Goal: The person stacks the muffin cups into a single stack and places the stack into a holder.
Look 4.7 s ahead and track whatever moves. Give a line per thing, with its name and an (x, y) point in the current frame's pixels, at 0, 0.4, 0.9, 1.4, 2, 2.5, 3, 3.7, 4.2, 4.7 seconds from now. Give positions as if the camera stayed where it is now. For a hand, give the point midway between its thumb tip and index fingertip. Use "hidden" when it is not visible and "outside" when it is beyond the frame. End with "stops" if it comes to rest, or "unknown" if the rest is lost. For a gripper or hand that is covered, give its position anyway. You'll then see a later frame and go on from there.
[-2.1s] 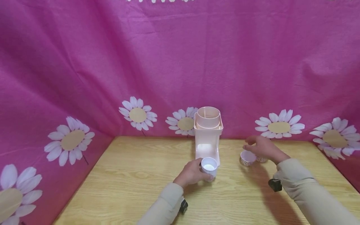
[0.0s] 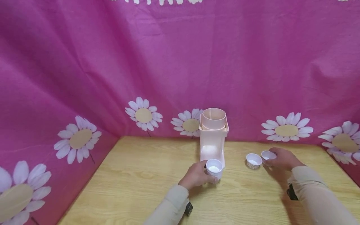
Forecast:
white patterned muffin cup: (268, 157) (269, 156) (269, 153) (268, 148) (259, 146) (248, 149) (238, 151) (226, 155) (219, 158) (217, 162)
right hand: (265, 155) (265, 153) (264, 151) (263, 146) (254, 144) (243, 147) (234, 150) (224, 153) (217, 156) (215, 160)

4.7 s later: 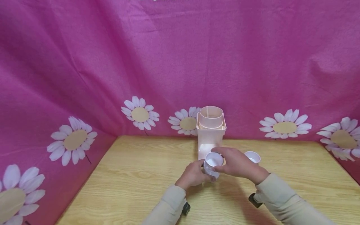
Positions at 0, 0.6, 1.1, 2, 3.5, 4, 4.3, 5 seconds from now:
right hand: (213, 159) (213, 159) (212, 160) (214, 158) (245, 151) (250, 153) (249, 154) (249, 158)

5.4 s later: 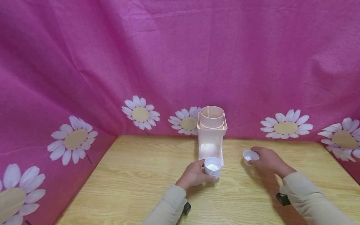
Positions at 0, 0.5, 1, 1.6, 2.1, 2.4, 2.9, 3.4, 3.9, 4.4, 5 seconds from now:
stack of white muffin cups: (213, 169) (213, 169) (212, 170) (212, 170) (212, 169) (212, 170) (212, 172) (213, 173) (212, 170) (204, 170) (200, 173)
white patterned muffin cup: (251, 157) (247, 156) (241, 156) (232, 157) (228, 156) (223, 157) (215, 159) (213, 163) (212, 165) (204, 166) (200, 168)
left hand: (215, 170) (215, 170) (215, 170) (215, 170) (215, 170) (215, 169) (215, 169) (215, 169) (215, 170) (209, 169) (201, 166)
right hand: (248, 155) (243, 154) (238, 153) (230, 154) (227, 153) (222, 155) (214, 158) (213, 159) (224, 154) (218, 155) (217, 161)

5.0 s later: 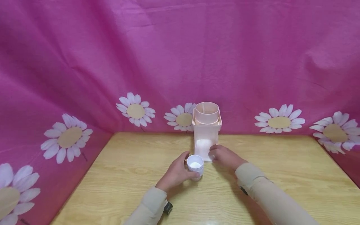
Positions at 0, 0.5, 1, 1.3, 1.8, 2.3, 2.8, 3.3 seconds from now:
stack of white muffin cups: (195, 168) (194, 167) (194, 167) (193, 167) (188, 158) (179, 137) (180, 116) (191, 97)
white patterned muffin cup: (195, 163) (194, 162) (194, 162) (193, 162) (188, 153) (179, 132) (180, 110) (192, 90)
left hand: (197, 161) (199, 164) (198, 164) (197, 164) (193, 154) (184, 135) (185, 115) (196, 98)

